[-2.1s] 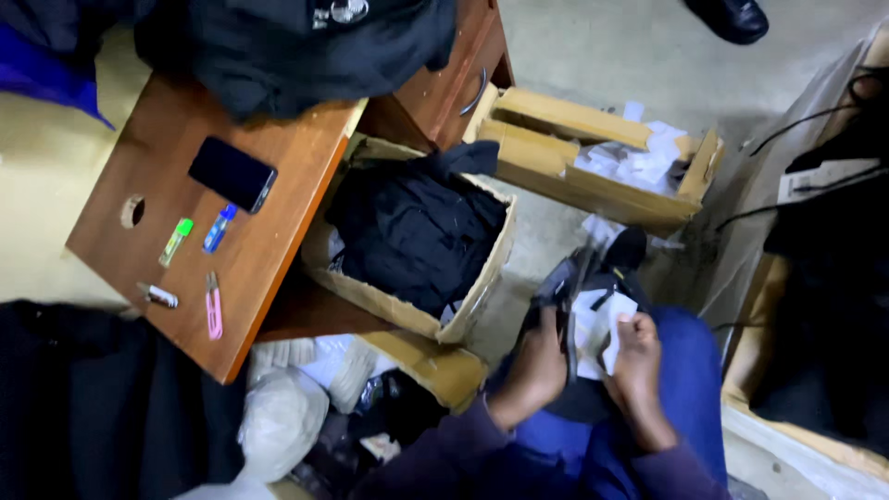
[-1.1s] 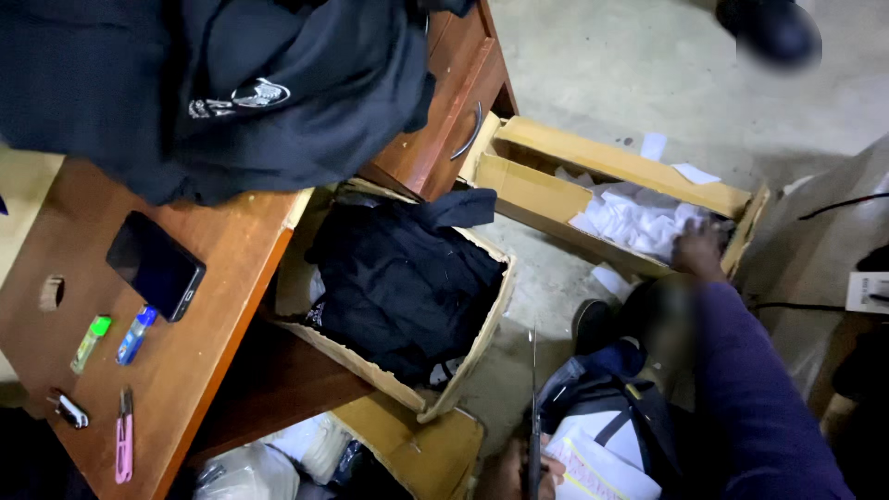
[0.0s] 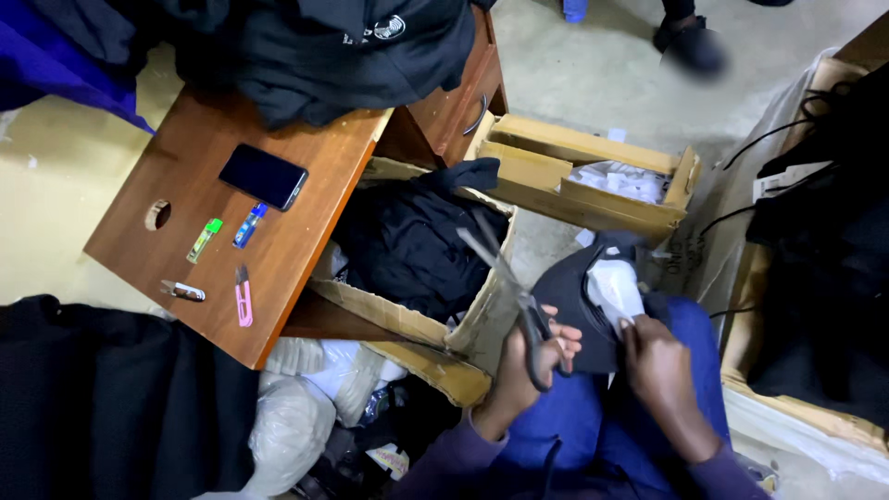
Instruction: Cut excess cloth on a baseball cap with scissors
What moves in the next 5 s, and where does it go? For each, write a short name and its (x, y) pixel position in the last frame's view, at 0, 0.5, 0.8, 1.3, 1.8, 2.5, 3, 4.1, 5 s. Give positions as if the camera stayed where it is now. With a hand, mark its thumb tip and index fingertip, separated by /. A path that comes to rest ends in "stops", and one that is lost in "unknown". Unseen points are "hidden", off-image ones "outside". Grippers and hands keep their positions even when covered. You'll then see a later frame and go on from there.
large black-handled scissors: (525, 303) (554, 300) (573, 308) (594, 347) (648, 333) (600, 311) (607, 425) (638, 383) (635, 374)
black baseball cap: (590, 306) (599, 313) (623, 313) (633, 349) (654, 342) (634, 316) (633, 300) stops
white backing cloth scrap: (615, 294) (615, 317) (647, 320) (650, 364) (672, 360) (650, 317) (647, 307) (653, 302) (657, 306)
left hand: (562, 340)/(555, 314) (570, 337)/(569, 302) (596, 343)/(594, 327) (604, 375)/(585, 329) (620, 369)/(623, 312) (611, 354)/(603, 328) (600, 485)/(603, 488) (646, 422)/(662, 428) (641, 419)/(649, 422)
right hand: (625, 324)/(633, 340) (617, 348)/(600, 328) (659, 345)/(650, 333) (661, 384)/(643, 373) (674, 367)/(669, 366) (651, 331)/(648, 330) (660, 316)/(650, 328) stops

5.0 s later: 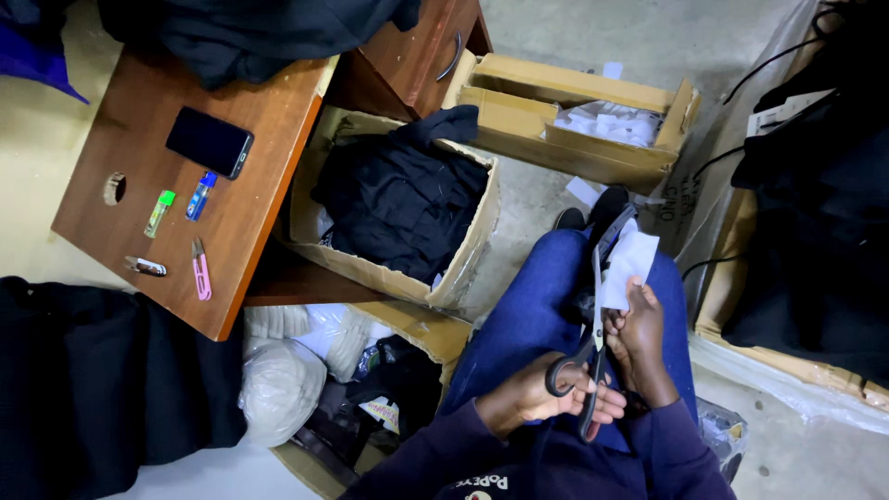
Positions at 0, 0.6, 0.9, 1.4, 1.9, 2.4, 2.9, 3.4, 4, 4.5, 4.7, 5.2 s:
large black-handled scissors: (596, 340) (593, 348) (589, 349) (596, 358) (602, 364) (611, 361) (575, 362) (592, 348) (544, 339) (525, 314) (526, 312) (529, 303)
black baseball cap: (608, 257) (605, 258) (604, 258) (610, 273) (615, 278) (617, 285) (603, 276) (599, 272) (562, 278) (550, 272) stops
white backing cloth scrap: (628, 267) (625, 267) (627, 266) (638, 275) (647, 291) (652, 300) (641, 287) (632, 291) (598, 305) (576, 296) (570, 290) (566, 291)
left hand: (598, 386)/(608, 388) (596, 392)/(607, 394) (595, 390)/(599, 396) (597, 406)/(599, 423) (602, 412)/(610, 409) (609, 410)/(613, 412) (559, 409)/(567, 419) (591, 391)/(596, 414) (539, 366)/(543, 377) (520, 345)/(513, 352) (524, 344)/(516, 349) (520, 331)/(497, 342)
right hand: (636, 279)/(626, 291) (631, 280)/(627, 289) (631, 280)/(622, 289) (633, 263)/(633, 266) (655, 274)/(651, 284) (659, 284)/(671, 301) (646, 273)/(632, 273) (635, 277)/(621, 280) (604, 287)/(599, 297) (580, 271)/(573, 275) (580, 271)/(570, 278) (571, 267)/(566, 277)

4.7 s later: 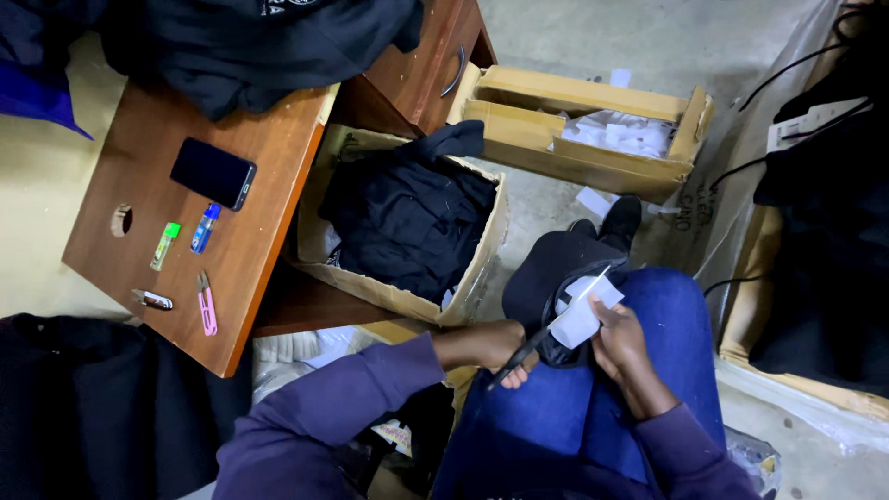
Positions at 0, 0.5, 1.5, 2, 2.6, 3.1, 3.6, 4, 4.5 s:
large black-handled scissors: (539, 337) (541, 332) (531, 317) (536, 315) (534, 319) (527, 331) (527, 329) (523, 324) (533, 313)
left hand: (537, 373)/(529, 376) (533, 362)/(510, 373) (525, 336)/(502, 351) (522, 333)/(505, 350) (519, 337)/(501, 351) (508, 350)/(498, 370) (511, 367)/(489, 380) (505, 360)/(486, 376) (519, 327)/(495, 345)
right hand: (593, 293)/(584, 300) (584, 291)/(580, 302) (571, 301)/(571, 301) (580, 297)/(582, 279) (576, 290)/(576, 278) (578, 287)/(576, 278) (584, 289)/(583, 281) (583, 287)/(582, 280) (573, 288)/(571, 282)

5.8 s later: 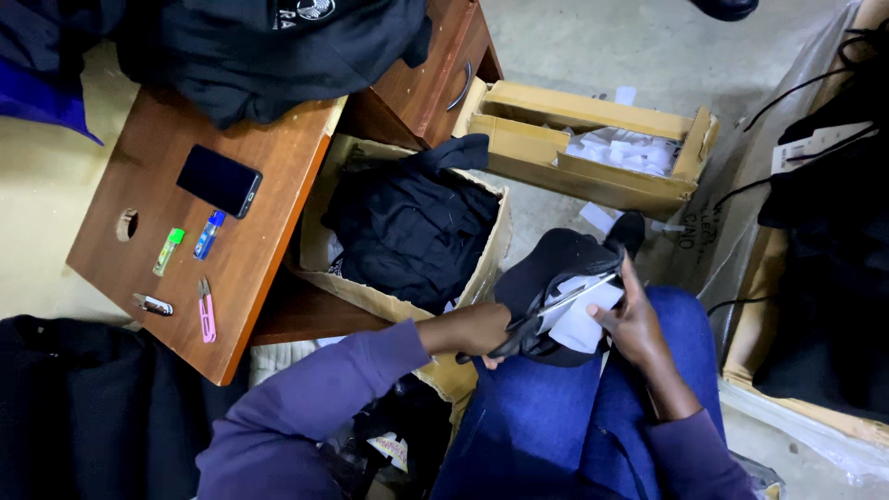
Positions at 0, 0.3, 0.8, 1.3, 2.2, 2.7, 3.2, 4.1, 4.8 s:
large black-handled scissors: (536, 317) (534, 307) (533, 307) (535, 304) (584, 239) (539, 249) (523, 246) (606, 259) (582, 277)
black baseball cap: (558, 292) (564, 293) (566, 294) (569, 291) (586, 289) (575, 287) (567, 281) (560, 298) (579, 349)
white backing cloth scrap: (583, 315) (581, 304) (584, 301) (582, 301) (590, 300) (625, 152) (625, 152) hidden hidden
left hand: (516, 354)/(502, 365) (518, 341)/(510, 350) (517, 341)/(511, 351) (512, 336)/(507, 348) (562, 270)/(556, 243) (555, 281)/(530, 254) (544, 276)/(524, 256) (572, 271)/(583, 245) (549, 309)/(552, 279)
right hand: (588, 306)/(621, 248) (581, 302)/(610, 246) (580, 300)/(606, 249) (581, 302)/(604, 249) (598, 296)/(611, 250) (621, 177)/(640, 178) (638, 195)/(632, 216) (577, 364)/(567, 349) (631, 332)/(622, 334)

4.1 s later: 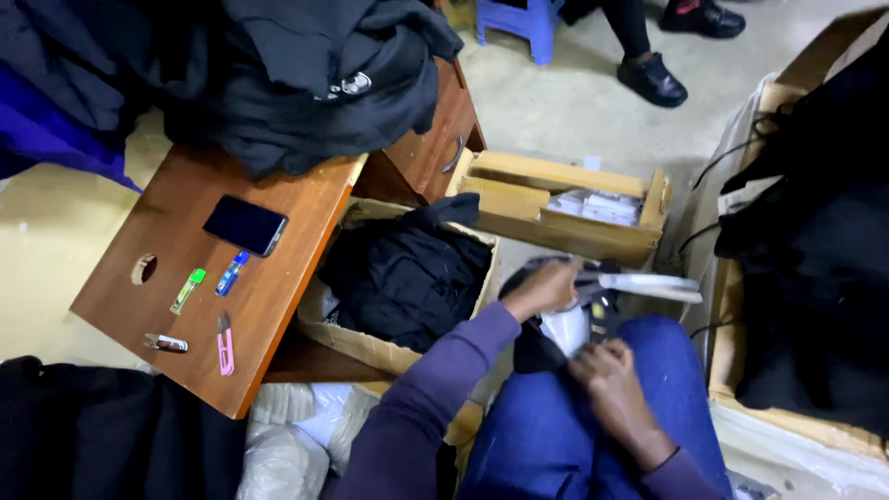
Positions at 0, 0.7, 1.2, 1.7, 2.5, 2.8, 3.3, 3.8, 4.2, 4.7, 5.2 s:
large black-handled scissors: (600, 281) (583, 291) (555, 322) (543, 334) (522, 348) (483, 351) (513, 349) (528, 379) (507, 364) (468, 463) (483, 462)
black baseball cap: (563, 317) (586, 357) (583, 371) (565, 384) (550, 393) (536, 387) (533, 397) (536, 385) (537, 390) (535, 379) (535, 377)
left hand: (572, 292)/(580, 270) (557, 320)/(557, 296) (538, 352)/(537, 325) (531, 376)/(528, 345) (534, 359)/(531, 334) (508, 357)/(496, 336) (519, 392)/(510, 365) (530, 417)/(518, 381) (518, 406)/(520, 374) outside outside
right hand: (583, 376)/(573, 364) (629, 338)/(621, 342) (640, 338)/(605, 319) (576, 355)/(575, 349) (545, 363)/(557, 396) (551, 373)/(547, 388) (549, 378)/(549, 394) (540, 413)/(541, 407) (532, 401)/(528, 404) (548, 389)/(549, 400) (546, 391)/(550, 407)

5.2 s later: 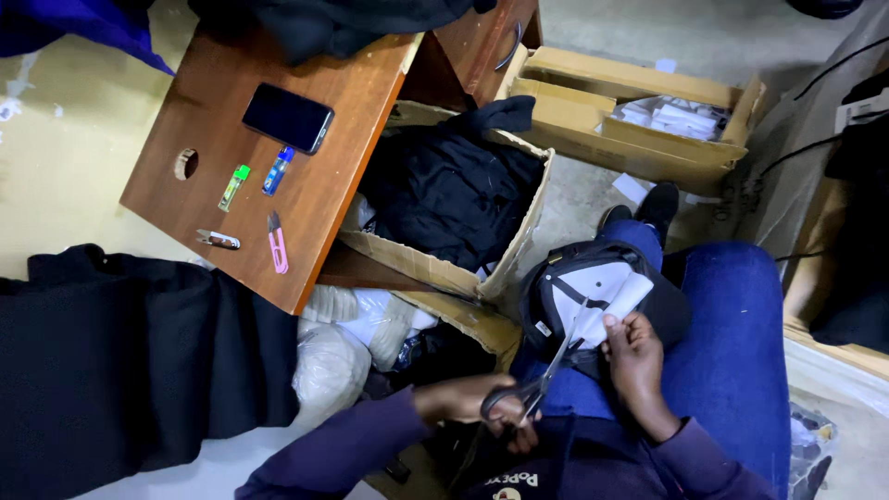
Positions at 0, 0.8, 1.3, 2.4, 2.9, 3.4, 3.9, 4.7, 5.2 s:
large black-handled scissors: (542, 381) (567, 357) (572, 355) (572, 352) (575, 350) (582, 360) (599, 358) (586, 347) (572, 346)
left hand: (526, 425)/(531, 430) (561, 386)/(563, 392) (565, 384)/(569, 391) (577, 379)/(568, 391) (576, 380)/(564, 400) (582, 394)/(575, 414) (604, 387)/(598, 409) (574, 377)/(571, 392) (562, 375)/(556, 390)
right hand: (609, 317)/(611, 333) (607, 329)/(608, 335) (606, 334)/(609, 340) (606, 335)/(609, 340) (607, 336)/(611, 343) (613, 335)/(623, 345) (611, 336)/(620, 344) (630, 287)/(639, 301) (635, 294)/(634, 299)

